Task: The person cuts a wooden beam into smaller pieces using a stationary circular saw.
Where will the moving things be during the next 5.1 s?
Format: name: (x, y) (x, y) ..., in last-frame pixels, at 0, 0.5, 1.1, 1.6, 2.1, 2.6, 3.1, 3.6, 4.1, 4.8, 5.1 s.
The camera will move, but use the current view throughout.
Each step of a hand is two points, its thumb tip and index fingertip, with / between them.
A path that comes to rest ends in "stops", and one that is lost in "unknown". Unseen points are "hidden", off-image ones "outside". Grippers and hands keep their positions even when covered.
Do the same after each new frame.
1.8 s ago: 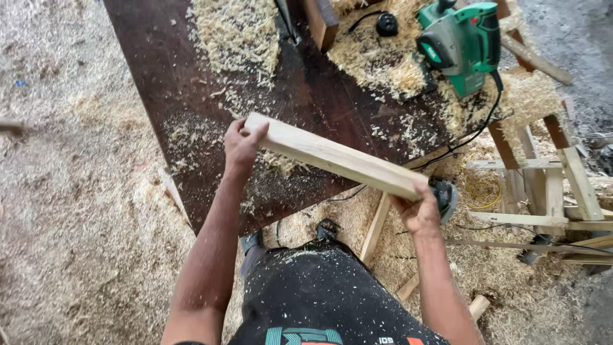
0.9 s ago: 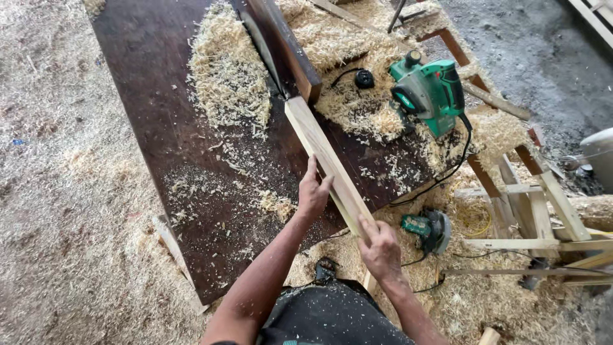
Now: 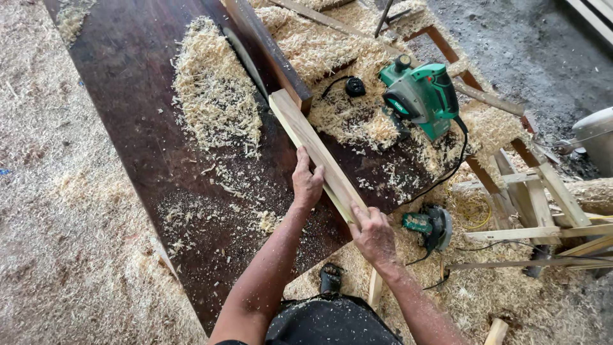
pale wooden beam: (319, 158) (314, 151) (310, 136) (305, 124) (300, 116) (294, 99) (284, 84) (278, 74) (278, 73) (272, 66) (266, 60)
left hand: (320, 165)/(298, 146) (316, 159)/(295, 142) (311, 147)/(291, 131) (320, 153)/(300, 136) (323, 151)/(302, 134) (317, 136)/(297, 119) (331, 168)/(310, 135) (324, 142)/(301, 121) (320, 139)/(302, 118) (165, 140)/(123, 140) (163, 147)/(129, 156)
right hand: (351, 223)/(354, 202) (346, 218)/(349, 196) (341, 204)/(345, 184) (337, 185)/(340, 165) (337, 178)/(337, 157) (328, 160)/(331, 142) (319, 138)/(323, 121) (332, 134)/(318, 108) (331, 133)/(313, 102) (322, 121)/(304, 87) (303, 121)/(299, 79)

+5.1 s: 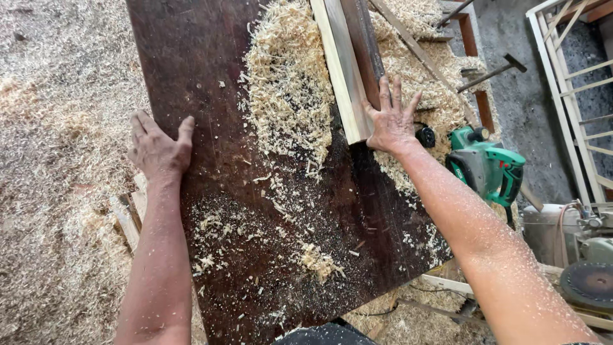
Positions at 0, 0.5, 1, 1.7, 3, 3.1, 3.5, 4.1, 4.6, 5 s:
pale wooden beam: (341, 62) (336, 44) (326, 3) outside (382, 263) (417, 271) (366, 251) (368, 250) (368, 223) (367, 211)
left hand: (187, 119)/(133, 111) (177, 116)/(136, 115) (172, 116)/(141, 112) (177, 121)/(152, 118) (387, 269)/(382, 252) (421, 284)/(412, 255) (366, 218)/(351, 210) (365, 228)/(344, 200) (366, 208)/(354, 177) (366, 199)/(356, 168)
right hand: (353, 147)/(365, 99) (347, 127)/(358, 80) (356, 64)/(343, 27) outside (498, 312)/(537, 285) (526, 341)/outside (398, 322)/(396, 304) (376, 317)/(396, 298) (369, 293)/(384, 272) (364, 281)/(378, 261)

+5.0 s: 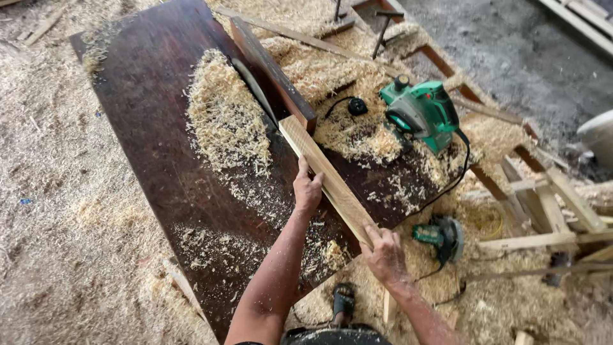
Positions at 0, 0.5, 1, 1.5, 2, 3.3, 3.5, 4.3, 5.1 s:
pale wooden beam: (330, 182) (325, 177) (319, 170) (313, 159) (306, 145) (279, 103) (278, 102) (275, 91) (261, 79)
left hand: (321, 172)/(300, 151) (315, 168)/(295, 152) (313, 169)/(294, 154) (321, 174)/(301, 159) (317, 163)/(298, 145) (322, 172)/(303, 147) (322, 160)/(297, 141) (285, 156)/(244, 143) (185, 184)/(146, 192)
right hand: (363, 246)/(367, 223) (359, 239)/(363, 216) (352, 231)/(356, 208) (350, 219)/(352, 197) (343, 201)/(344, 178) (314, 150)/(318, 136) (321, 148)/(318, 132) (319, 142)/(307, 120) (299, 132)/(293, 104)

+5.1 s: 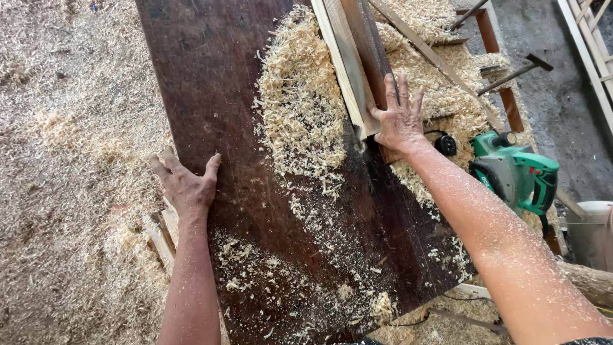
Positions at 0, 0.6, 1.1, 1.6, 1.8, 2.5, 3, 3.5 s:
pale wooden beam: (346, 59) (343, 35) outside outside outside (268, 204) outside outside
left hand: (217, 158)/(161, 150) (218, 158)/(167, 147) (218, 158)/(170, 146) (226, 155)/(170, 146) (225, 157)/(173, 149) (191, 216)/(176, 202) outside outside
right hand: (362, 140)/(368, 106) (371, 114)/(366, 87) (355, 52)/(341, 32) outside outside (323, 285)/(330, 240) outside outside

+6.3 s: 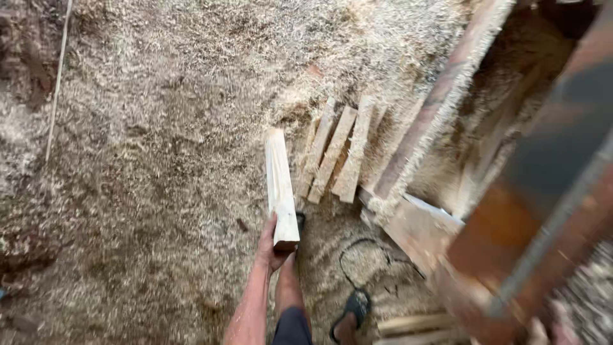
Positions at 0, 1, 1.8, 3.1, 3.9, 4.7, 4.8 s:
pale wooden beam: (282, 189) outside outside outside outside outside outside
left hand: (276, 217)/(293, 218) outside outside outside outside outside outside

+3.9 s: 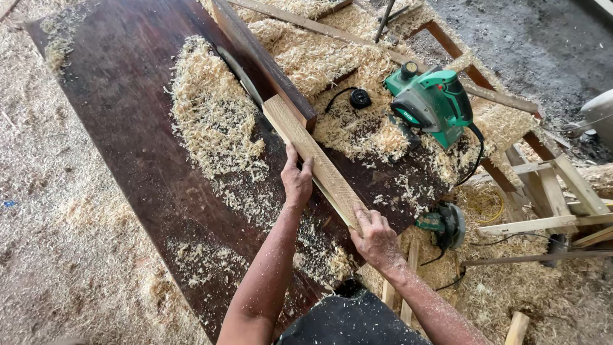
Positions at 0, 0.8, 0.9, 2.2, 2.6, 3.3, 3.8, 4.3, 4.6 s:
pale wooden beam: (315, 163) (307, 150) (307, 148) (293, 114) (283, 103) (281, 97) (270, 87) (268, 80) (264, 73)
left hand: (309, 158)/(287, 142) (329, 177)/(303, 160) (328, 174)/(301, 157) (313, 142)/(290, 125) (332, 182)/(307, 150) (329, 162)/(299, 135) (323, 151)/(293, 129) (193, 175)/(136, 185) (174, 188)/(122, 206)
right hand: (352, 230)/(358, 205) (345, 213)/(350, 188) (345, 211)/(349, 186) (326, 172)/(333, 149) (319, 159)/(324, 135) (340, 159)/(319, 125) (324, 144)/(309, 112) (324, 132)/(304, 101) (321, 127)/(300, 94)

